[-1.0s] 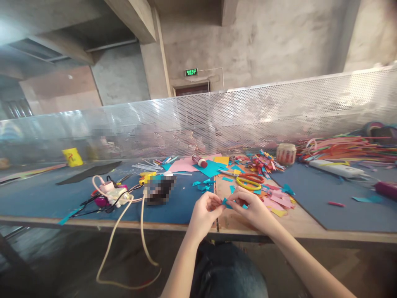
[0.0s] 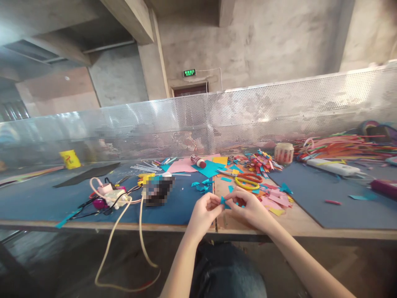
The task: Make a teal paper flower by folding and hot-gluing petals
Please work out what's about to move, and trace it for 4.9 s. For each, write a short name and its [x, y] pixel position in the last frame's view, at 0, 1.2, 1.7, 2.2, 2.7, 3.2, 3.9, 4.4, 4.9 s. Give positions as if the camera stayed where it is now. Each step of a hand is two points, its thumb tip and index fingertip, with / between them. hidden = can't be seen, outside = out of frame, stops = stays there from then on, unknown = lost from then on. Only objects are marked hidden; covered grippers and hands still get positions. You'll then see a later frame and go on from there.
folded teal paper petal: [224, 202] [221, 199] [222, 201] [223, 202] [223, 202] [221, 201] [217, 201] stops

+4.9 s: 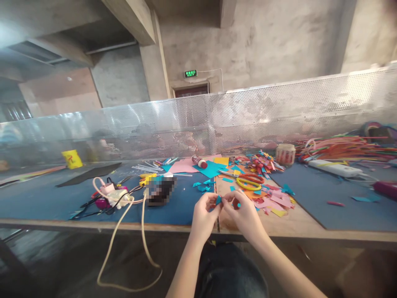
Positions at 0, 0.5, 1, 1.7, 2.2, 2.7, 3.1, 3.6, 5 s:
folded teal paper petal: [218, 200] [220, 200] [221, 199] [224, 200] [229, 193] [223, 196] [223, 197] [224, 200] [224, 201]
left hand: [224, 202]/[221, 199] [225, 203]/[221, 201] [224, 202]/[219, 199] [222, 199]/[220, 200] [218, 193]/[226, 203] [223, 198]/[227, 203] stops
right hand: [225, 200]/[224, 203] [224, 198]/[222, 201] [225, 199]/[224, 201] [227, 195]/[224, 201] [231, 196]/[228, 197] [228, 206]/[223, 201] [234, 198]/[225, 199] [228, 195]/[228, 200] [227, 197]/[229, 207]

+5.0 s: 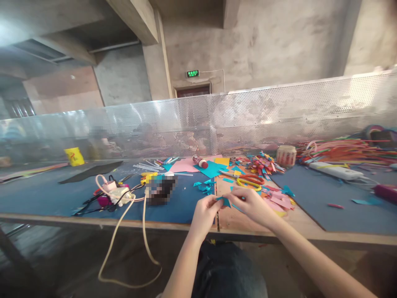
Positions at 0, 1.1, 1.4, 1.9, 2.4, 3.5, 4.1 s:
folded teal paper petal: [225, 200] [223, 202] [224, 204] [225, 203] [227, 199] [202, 196] [200, 186]
yellow hot glue gun: [148, 176] [148, 176] [148, 176] [148, 176] [148, 176] [153, 171] [171, 143]
left hand: [223, 200]/[227, 203] [226, 204]/[225, 207] [228, 206]/[227, 209] [227, 205]/[226, 209] [216, 194]/[218, 196] [154, 176]/[150, 176] [175, 152]/[169, 156]
right hand: [227, 197]/[229, 206] [226, 198]/[229, 206] [224, 200]/[227, 205] [229, 202]/[230, 208] [234, 203]/[230, 208] [209, 200]/[212, 205] [207, 172]/[202, 180]

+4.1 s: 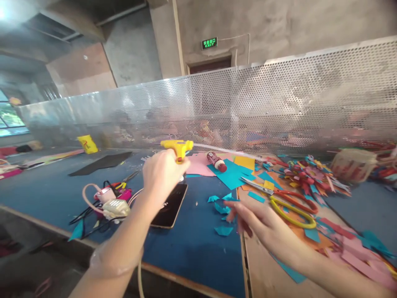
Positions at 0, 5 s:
folded teal paper petal: [223, 231] [232, 196]
left hand: [184, 160]/[175, 165] [226, 197]/[227, 192]

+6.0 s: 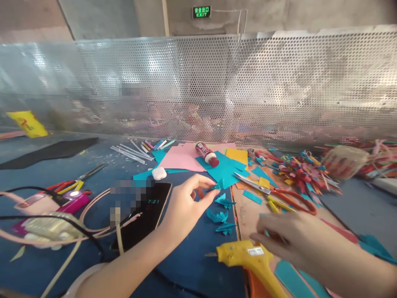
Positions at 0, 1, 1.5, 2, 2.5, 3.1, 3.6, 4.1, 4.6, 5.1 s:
folded teal paper petal: [220, 185] [225, 195] [225, 196] [226, 197] [229, 200] [227, 202] stops
folded teal paper petal: [226, 228] [231, 215] [233, 209] [232, 209] [234, 207] [238, 205] [234, 206] stops
left hand: [216, 191]/[214, 188] [226, 198]/[218, 196] [226, 200]/[220, 197] [227, 202]/[221, 199] [230, 206]/[223, 204] [230, 208]/[223, 201] [231, 211]/[224, 201] [230, 210]/[223, 199] [230, 212]/[224, 200] [229, 209]/[224, 196]

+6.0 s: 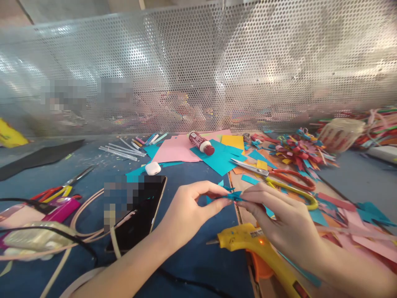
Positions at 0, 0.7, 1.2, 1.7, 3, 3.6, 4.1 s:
folded teal paper petal: [232, 196] [232, 207] [240, 222] [236, 211] [245, 234] [230, 192] [229, 193]
folded teal paper petal: [238, 197] [242, 211] [252, 225] [248, 212] [257, 233] [236, 195] [235, 195]
left hand: [231, 201]/[231, 198] [229, 209]/[235, 202] [231, 223]/[247, 218] [233, 216]/[236, 213] [242, 239]/[261, 229] [230, 198]/[231, 199] [230, 198]/[231, 199]
right hand: [246, 201]/[240, 208] [255, 208]/[244, 209] [267, 223]/[248, 223] [250, 217]/[245, 215] unknown

